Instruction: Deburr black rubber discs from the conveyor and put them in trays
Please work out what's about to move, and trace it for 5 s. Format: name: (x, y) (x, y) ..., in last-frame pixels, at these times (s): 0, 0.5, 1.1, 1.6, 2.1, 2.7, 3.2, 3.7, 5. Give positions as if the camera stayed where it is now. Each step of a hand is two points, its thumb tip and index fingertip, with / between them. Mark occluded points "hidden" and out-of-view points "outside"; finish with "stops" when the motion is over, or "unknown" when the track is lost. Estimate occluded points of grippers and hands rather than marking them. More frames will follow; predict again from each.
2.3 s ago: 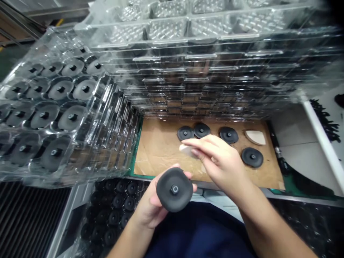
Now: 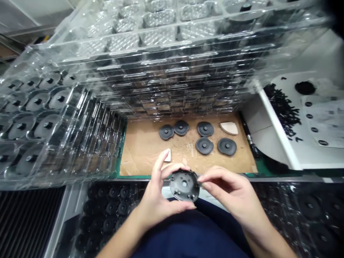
black rubber disc: (184, 186) (201, 182) (216, 185) (255, 225) outside outside hidden hidden hidden
black rubber disc: hidden hidden hidden outside outside outside outside outside (131, 167)
cream wedge-shaped sponge: (168, 156) (168, 156) (168, 156) (168, 156) (168, 156) (168, 156) (168, 156) (168, 156) (159, 155)
left hand: (192, 210)/(166, 152) (208, 198)/(199, 161) (226, 204)/(213, 159) (262, 237)/(240, 187) outside outside/(274, 255) unknown
right hand: (198, 185)/(195, 184) (218, 189)/(217, 191) (241, 185)/(231, 185) outside/(274, 235) outside outside outside (325, 20)/outside (163, 157)/(158, 152)

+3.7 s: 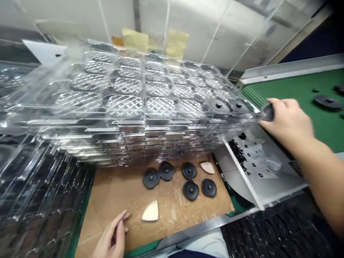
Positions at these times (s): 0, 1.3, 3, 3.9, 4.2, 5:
black rubber disc: (268, 113) outside outside (130, 253) (134, 253) outside
cream wedge-shaped sponge: (151, 211) (146, 215) (150, 255) (160, 219) outside (191, 218)
right hand: (255, 117)/(267, 105) (150, 215)/(143, 209) (171, 243)/(153, 253) (159, 226)/(153, 213) outside (191, 217)/(182, 211)

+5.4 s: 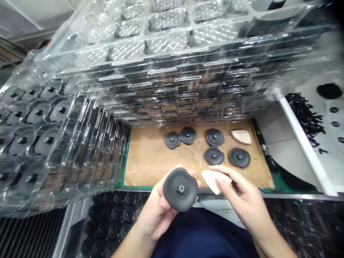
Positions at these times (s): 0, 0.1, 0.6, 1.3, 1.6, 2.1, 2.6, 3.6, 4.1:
black rubber disc: (181, 189) (179, 187) (164, 181) (163, 183) (158, 187) (171, 196) (174, 210) (163, 216) (163, 197)
cream wedge-shaped sponge: (214, 181) (226, 187) (198, 203) (205, 191) (158, 209) (179, 184) (156, 194) (154, 210) (173, 196)
left hand: (169, 202)/(180, 168) (171, 206)/(175, 167) (168, 194)/(157, 162) (164, 192)/(161, 163) (164, 196)/(158, 169) (163, 212)/(174, 174) (164, 209)/(181, 188) (157, 210)/(177, 189) (154, 212)/(169, 176)
right hand: (217, 181)/(210, 174) (222, 190)/(212, 180) (203, 198)/(195, 193) (206, 186)/(198, 181) (158, 208)/(145, 204) (192, 191)/(177, 182) (174, 196)/(155, 198) (171, 204)/(158, 213) (181, 205)/(165, 202)

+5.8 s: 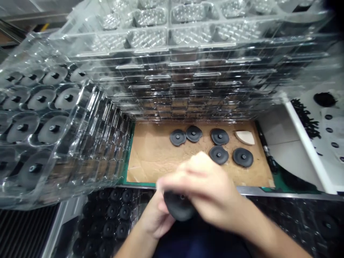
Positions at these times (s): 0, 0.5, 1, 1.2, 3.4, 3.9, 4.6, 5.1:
black rubber disc: hidden (155, 193) (161, 186) (165, 191) outside hidden hidden hidden
cream wedge-shaped sponge: (162, 185) (169, 161) stops
right hand: (179, 181)/(163, 185) (180, 166)/(172, 164) (188, 178)/(182, 177) (190, 183)/(185, 179) unknown

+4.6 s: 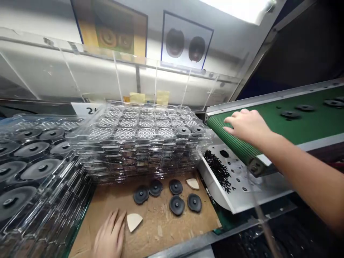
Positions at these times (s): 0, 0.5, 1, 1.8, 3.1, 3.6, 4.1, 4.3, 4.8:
black rubber disc: hidden (255, 86) hidden outside (123, 232) (140, 227) (147, 224) (143, 217) (134, 221)
cream wedge-shaped sponge: (134, 221) (134, 221) (134, 221) (134, 221) (118, 206) (151, 224) (156, 216) (164, 206) (157, 238)
left hand: (122, 225)/(124, 213) (119, 229)/(123, 217) (119, 234)/(122, 227) outside/(112, 256) (132, 228)/(134, 214) (139, 237)/(138, 211) (153, 231)/(145, 206) (140, 220)/(138, 206) (130, 222)/(128, 208)
right hand: (223, 127)/(227, 126) (250, 97)/(259, 73) unknown

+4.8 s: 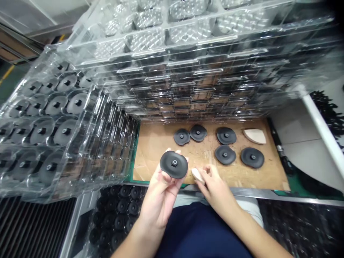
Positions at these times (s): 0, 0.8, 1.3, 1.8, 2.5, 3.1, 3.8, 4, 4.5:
black rubber disc: (174, 164) (171, 176) (190, 189) (194, 205) (179, 188) (165, 165) (182, 178) (188, 181) (186, 176)
cream wedge-shaped sponge: (198, 175) (173, 196) (203, 180) (173, 192) (170, 177) (198, 200) (174, 174) (189, 183) (200, 184)
left hand: (168, 169)/(166, 148) (180, 186)/(174, 156) (189, 206)/(188, 165) (198, 198)/(197, 176) (177, 181)/(184, 162) (152, 168)/(162, 149) (189, 182)/(187, 161) (195, 183)/(191, 163) (193, 179)/(184, 155)
right hand: (199, 176)/(195, 168) (173, 190)/(160, 186) (213, 185)/(197, 174) (197, 196)/(171, 197) (193, 179)/(177, 168) (198, 194)/(189, 191) (194, 192)/(175, 176) (192, 190)/(175, 179) (211, 195)/(194, 179)

